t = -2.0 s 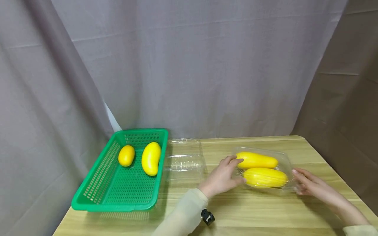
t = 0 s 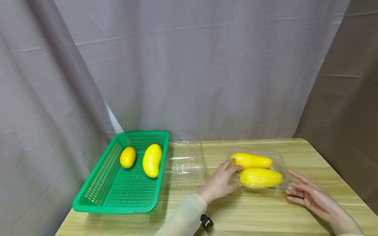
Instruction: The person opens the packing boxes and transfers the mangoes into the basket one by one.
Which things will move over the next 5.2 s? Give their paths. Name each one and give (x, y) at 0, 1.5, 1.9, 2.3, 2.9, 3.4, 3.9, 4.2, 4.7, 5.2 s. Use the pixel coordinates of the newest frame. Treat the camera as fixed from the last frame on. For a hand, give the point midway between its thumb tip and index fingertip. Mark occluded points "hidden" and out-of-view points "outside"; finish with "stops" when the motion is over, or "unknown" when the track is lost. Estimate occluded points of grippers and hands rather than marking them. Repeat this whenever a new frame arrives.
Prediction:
right hand: (297, 177) (298, 180) (297, 179) (297, 179) (297, 180) (297, 178) (296, 187) (292, 187) (266, 186) (252, 187)

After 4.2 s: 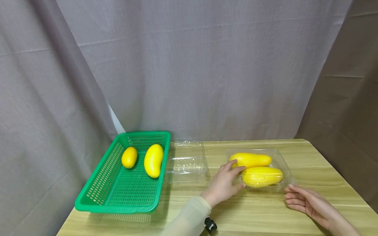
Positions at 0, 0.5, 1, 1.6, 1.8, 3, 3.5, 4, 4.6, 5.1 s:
clear plastic clamshell box: (259, 170) (258, 169) (258, 169) (258, 169) (258, 169) (258, 168) (258, 167) (257, 163) (257, 162) (254, 161)
left hand: (251, 174) (252, 175) (251, 175) (251, 175) (250, 176) (248, 156) (239, 139) (234, 133) (232, 143) (231, 149)
right hand: (293, 188) (268, 187) (254, 187) (254, 188) (254, 187) (252, 187) stops

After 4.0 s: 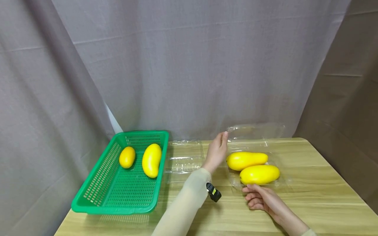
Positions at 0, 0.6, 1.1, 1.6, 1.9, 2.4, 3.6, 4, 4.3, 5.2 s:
clear plastic clamshell box: (256, 162) (256, 161) (253, 160) (251, 161) (247, 162) (245, 165) stops
large tapered yellow mango: (246, 161) (246, 161) (246, 161) (245, 161) (242, 164) (240, 166) (242, 167) (242, 167) (243, 167) (248, 162)
large oblong yellow mango: (260, 175) (260, 175) (260, 175) (258, 176) (256, 178) (253, 182) stops
left hand: (232, 132) (231, 142) (229, 149) (229, 150) (225, 153) (223, 155) (225, 155) (235, 165) (239, 167) (244, 162)
right hand: (250, 187) (250, 187) (249, 187) (247, 188) (245, 192) (249, 204) (279, 169) (278, 169) unknown

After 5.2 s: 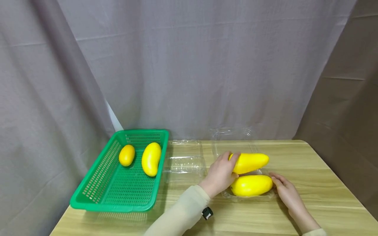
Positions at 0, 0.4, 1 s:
large tapered yellow mango: (248, 163) (247, 155) (223, 113)
left hand: (244, 163) (242, 155) (219, 117)

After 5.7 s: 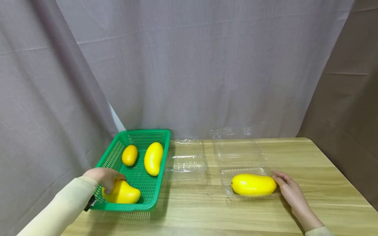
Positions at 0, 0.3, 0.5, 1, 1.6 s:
left hand: (123, 184) (124, 183) (124, 183) (126, 175) unknown

